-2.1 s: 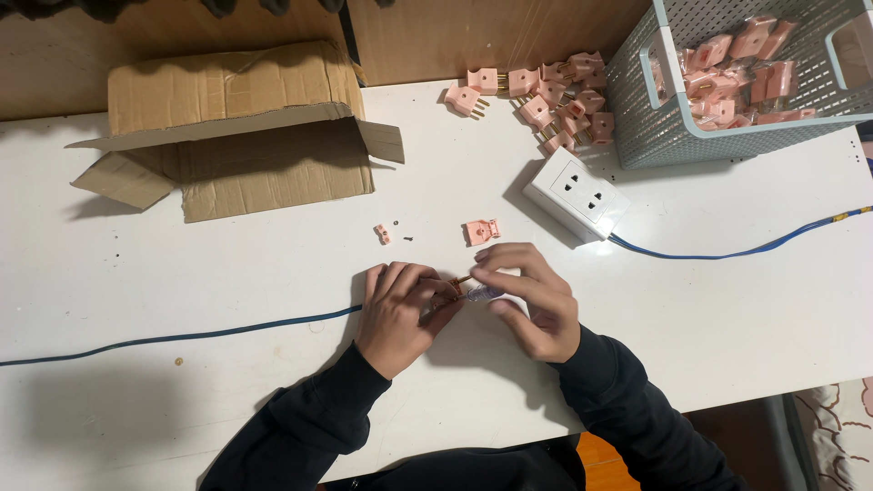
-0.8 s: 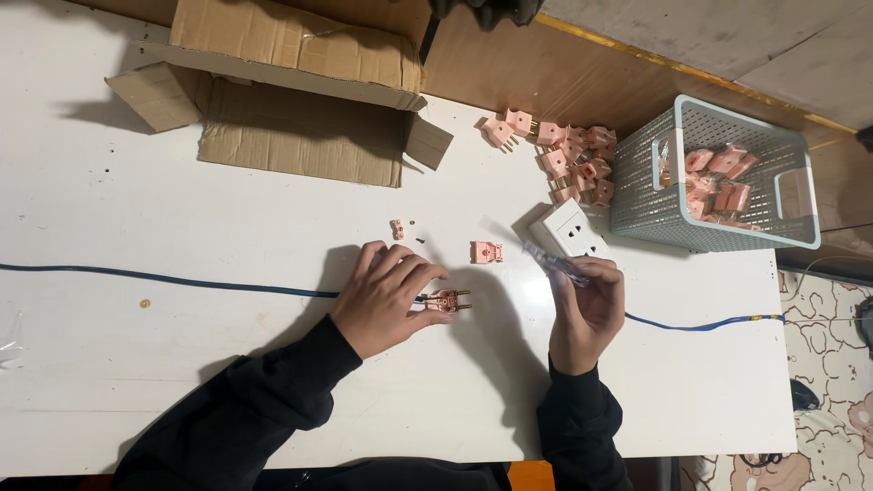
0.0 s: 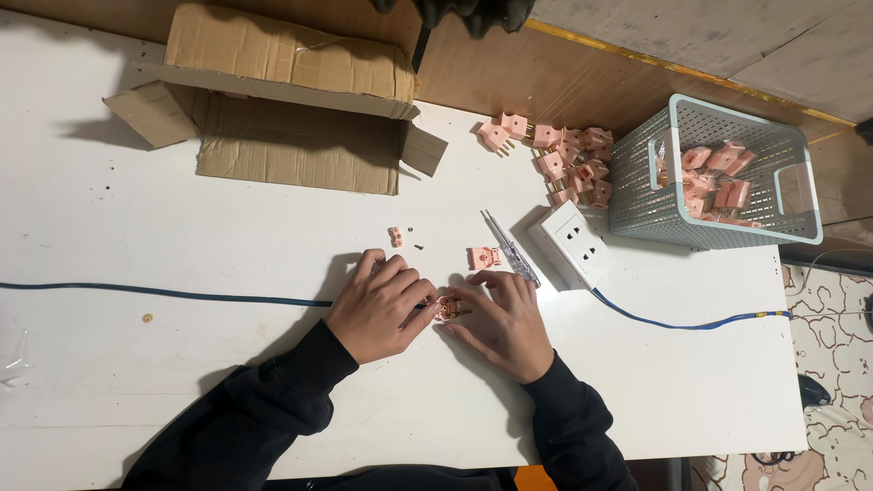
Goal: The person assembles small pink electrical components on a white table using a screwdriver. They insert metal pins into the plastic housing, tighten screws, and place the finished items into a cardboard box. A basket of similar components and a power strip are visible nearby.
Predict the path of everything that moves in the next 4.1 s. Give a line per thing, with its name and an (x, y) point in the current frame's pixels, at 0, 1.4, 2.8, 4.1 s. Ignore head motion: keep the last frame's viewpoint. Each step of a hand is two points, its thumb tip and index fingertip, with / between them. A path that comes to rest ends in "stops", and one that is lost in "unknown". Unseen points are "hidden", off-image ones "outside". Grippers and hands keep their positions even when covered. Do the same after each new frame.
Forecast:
left hand: (438, 306)/(425, 302) (438, 304)/(423, 299) (446, 315)/(445, 291) (443, 313)/(447, 286)
right hand: (445, 326)/(452, 288) (445, 319)/(454, 290) (456, 304)/(462, 291) (462, 318)/(455, 312)

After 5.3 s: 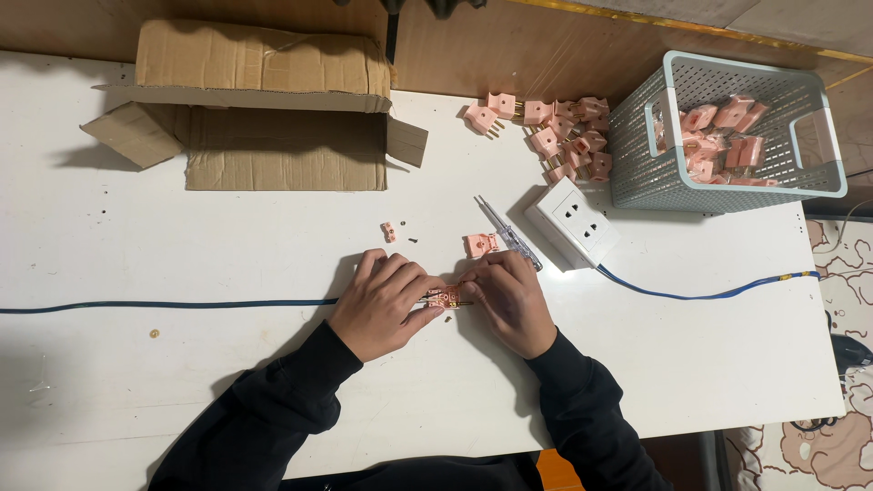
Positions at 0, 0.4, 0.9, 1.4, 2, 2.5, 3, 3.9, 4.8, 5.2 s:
brass plug pin: (462, 304) (466, 303) (465, 301) (471, 290) (457, 293) (475, 285) (460, 291) (461, 298) stops
right hand: (467, 286)/(465, 280) (476, 283)/(475, 275) (467, 305)/(469, 294) (478, 298)/(483, 284) (451, 307)/(458, 293) (474, 297)/(482, 289) (464, 305)/(453, 300) (465, 308)/(459, 302) (465, 306)/(466, 297) (465, 303)/(465, 297)

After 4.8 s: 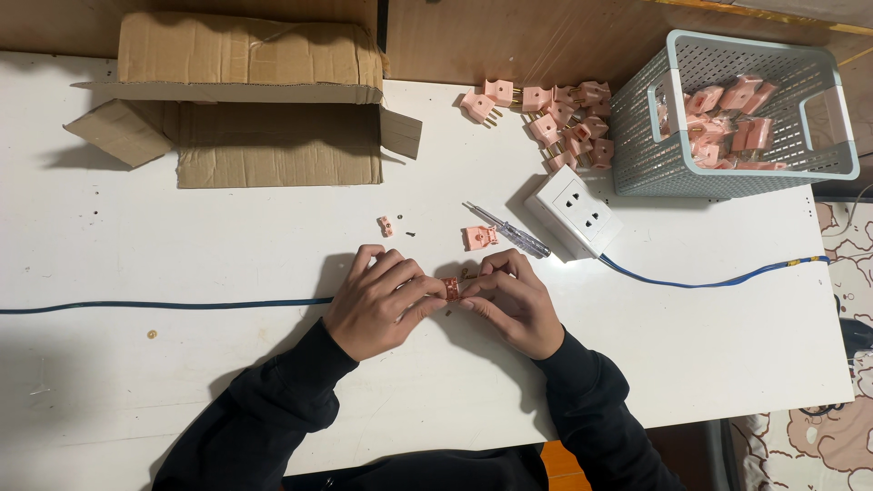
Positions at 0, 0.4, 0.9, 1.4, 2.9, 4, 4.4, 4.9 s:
brass plug pin: (460, 295) (459, 296) (463, 292) (464, 289) (460, 299) (458, 302) (462, 308) (469, 314)
left hand: (442, 300)/(441, 291) (446, 298)/(450, 290) (448, 297)/(450, 296) (448, 295)/(447, 295) (448, 296)/(446, 295) (445, 297)/(443, 297) (451, 305)/(443, 306) (458, 316)/(461, 280)

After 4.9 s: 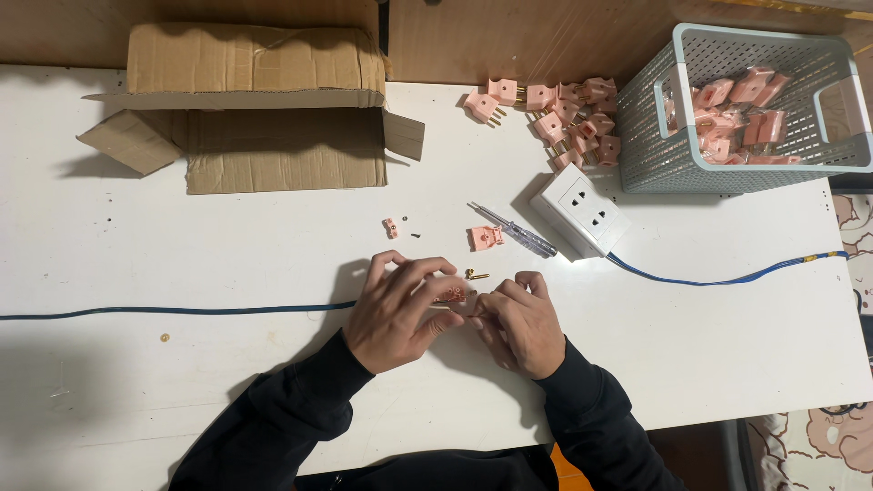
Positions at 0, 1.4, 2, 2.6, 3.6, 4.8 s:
blue cable with stripped ends: (203, 311) (201, 311) (200, 312) (192, 300) (227, 302) (227, 302)
brass plug pin: (475, 315) (484, 307) (482, 292) (495, 303) (486, 295) (466, 292)
left hand: (463, 317)/(466, 282) (434, 298)/(442, 287) (440, 303)/(448, 291) (397, 250)/(398, 226) (438, 265)/(447, 254) (452, 287)/(453, 287)
right hand: (475, 316)/(471, 309) (504, 299)/(504, 276) (486, 288)/(479, 289) (502, 286)/(497, 273) (514, 294)/(511, 290) (485, 298)/(486, 287)

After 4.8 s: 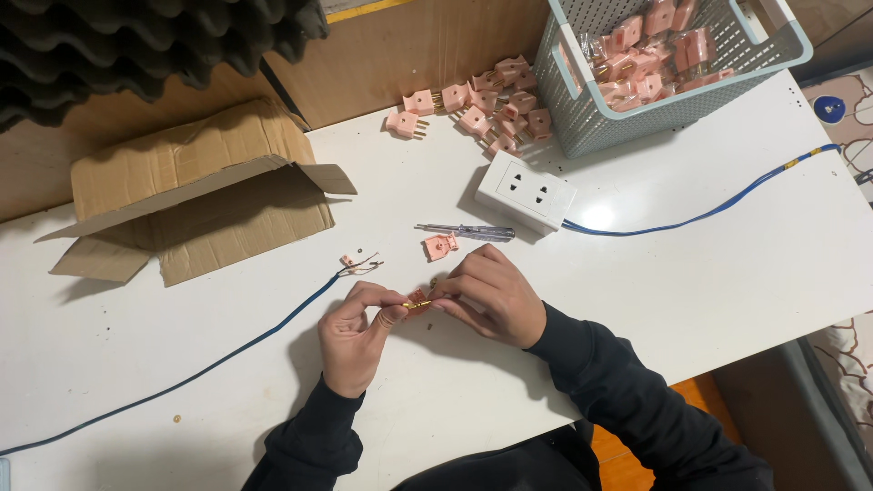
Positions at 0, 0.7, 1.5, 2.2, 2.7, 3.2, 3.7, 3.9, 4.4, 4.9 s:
brass plug pin: (437, 282) (437, 282) (437, 282) (437, 282) (437, 282) (437, 282) (440, 282) (439, 281) (455, 258) (454, 261)
left hand: (404, 303)/(405, 303) (414, 309)/(415, 284) (418, 318)/(420, 285) (406, 318)/(421, 309) (407, 314)/(420, 305) (406, 318)/(419, 310) (412, 313)/(419, 290) (416, 290)/(424, 269) (435, 279)/(430, 276) (411, 283)/(411, 275)
right hand: (434, 305)/(433, 294) (436, 299)/(440, 291) (435, 299)/(441, 292) (440, 297)/(446, 290) (440, 297)/(444, 290) (436, 301)/(436, 293) (446, 286)/(447, 274) (449, 281)/(448, 274) (467, 260)/(466, 256) (460, 264)/(453, 261)

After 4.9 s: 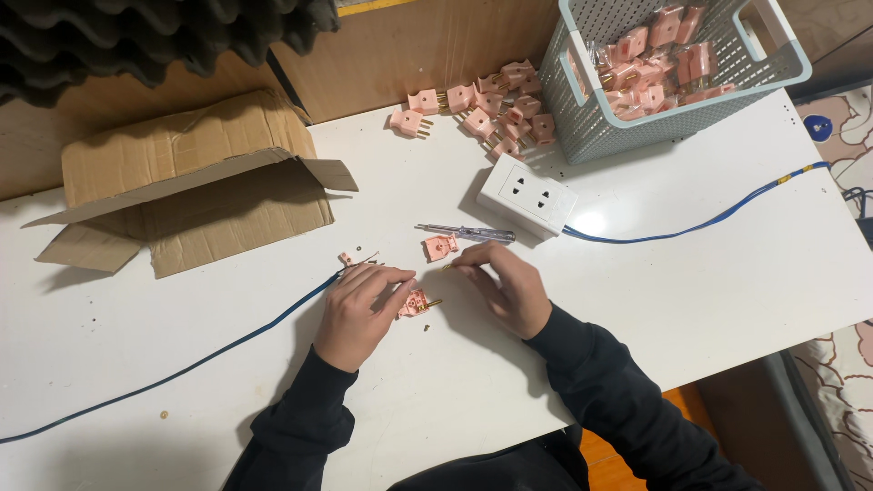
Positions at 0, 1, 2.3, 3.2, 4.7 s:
brass plug pin: (456, 263) (423, 285) (423, 294) (422, 291) (416, 290)
left hand: (412, 284)/(413, 276) (415, 294)/(421, 283) (412, 318)/(412, 298) (400, 314)/(408, 295) (411, 317)/(409, 288)
right hand: (463, 267)/(455, 263) (437, 290)/(427, 285) (435, 296)/(429, 292) (424, 324)/(419, 318) (421, 312)/(421, 300)

